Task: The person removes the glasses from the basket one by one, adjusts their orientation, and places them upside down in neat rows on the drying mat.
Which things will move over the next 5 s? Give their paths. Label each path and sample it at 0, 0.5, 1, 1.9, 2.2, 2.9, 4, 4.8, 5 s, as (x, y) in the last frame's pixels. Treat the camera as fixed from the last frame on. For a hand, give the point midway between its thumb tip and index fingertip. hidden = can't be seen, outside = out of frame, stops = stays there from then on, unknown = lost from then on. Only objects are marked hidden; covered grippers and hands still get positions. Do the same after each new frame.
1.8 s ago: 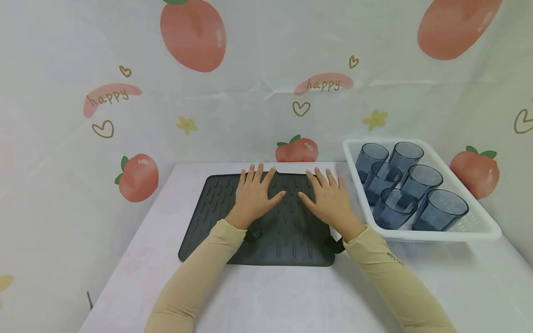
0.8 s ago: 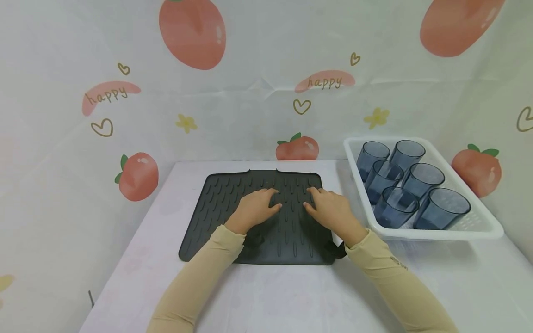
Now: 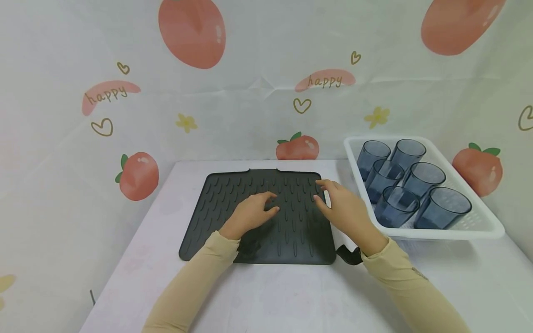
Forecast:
right hand: (314, 191) (338, 180) (372, 168) (427, 171) (438, 171) (454, 178) (446, 187) (440, 190) (439, 191)

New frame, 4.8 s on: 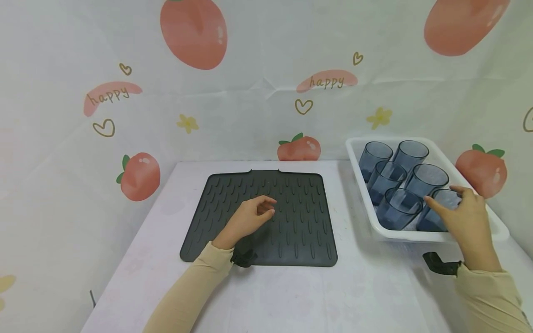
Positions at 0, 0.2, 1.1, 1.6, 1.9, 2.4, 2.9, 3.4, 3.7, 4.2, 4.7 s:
blue translucent glass: (441, 212) (441, 212) (440, 212) (440, 212) (441, 213) (443, 212) (451, 210) (459, 205) (465, 198) (469, 183) (459, 176)
right hand: (443, 192) (442, 193) (442, 198) (443, 199) (443, 199) (447, 198) (454, 194) (462, 189) (467, 181) (477, 170) (470, 164)

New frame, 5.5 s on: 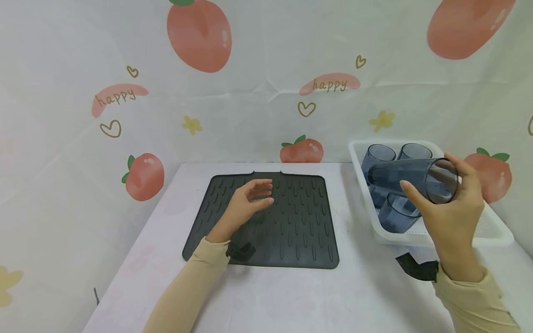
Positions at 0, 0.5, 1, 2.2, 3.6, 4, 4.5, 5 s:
blue translucent glass: (413, 178) (385, 180) (362, 184) (327, 192) (316, 195) (312, 195) (301, 193) (290, 192)
left hand: (270, 192) (272, 186) (279, 184) (299, 190) (296, 195) (291, 189) (284, 180) (280, 178)
right hand: (424, 171) (396, 174) (373, 176) (340, 185) (332, 194) (326, 199) (322, 209) (320, 229)

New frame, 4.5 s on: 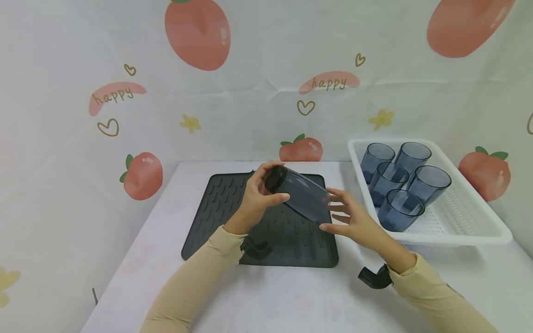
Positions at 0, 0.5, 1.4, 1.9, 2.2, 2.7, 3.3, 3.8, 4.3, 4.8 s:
blue translucent glass: (301, 192) (290, 191) (272, 183) (256, 177) (248, 173) (231, 171) (221, 171) stops
left hand: (283, 179) (280, 177) (265, 171) (251, 165) (242, 159) (227, 157) (216, 159) (216, 162) stops
right hand: (322, 208) (320, 229) (320, 239) (319, 243) stops

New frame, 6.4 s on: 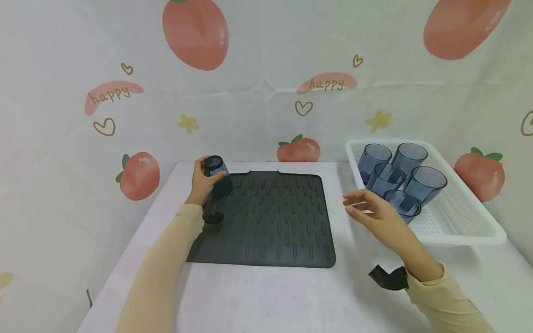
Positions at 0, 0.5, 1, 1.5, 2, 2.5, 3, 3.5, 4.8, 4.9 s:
right hand: (344, 205) (381, 182) (392, 180) (395, 185) (394, 187) (391, 189) (389, 194) (388, 197) stops

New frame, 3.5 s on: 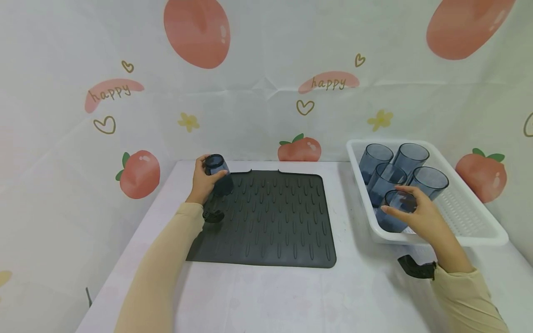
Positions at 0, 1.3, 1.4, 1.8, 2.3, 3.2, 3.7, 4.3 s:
blue translucent glass: (396, 212) (397, 212) (397, 212) (399, 210) (402, 208) (413, 195) (413, 190) (410, 187)
right hand: (389, 198) (391, 200) (391, 200) (395, 197) (402, 193) (420, 183) (425, 181) (424, 178)

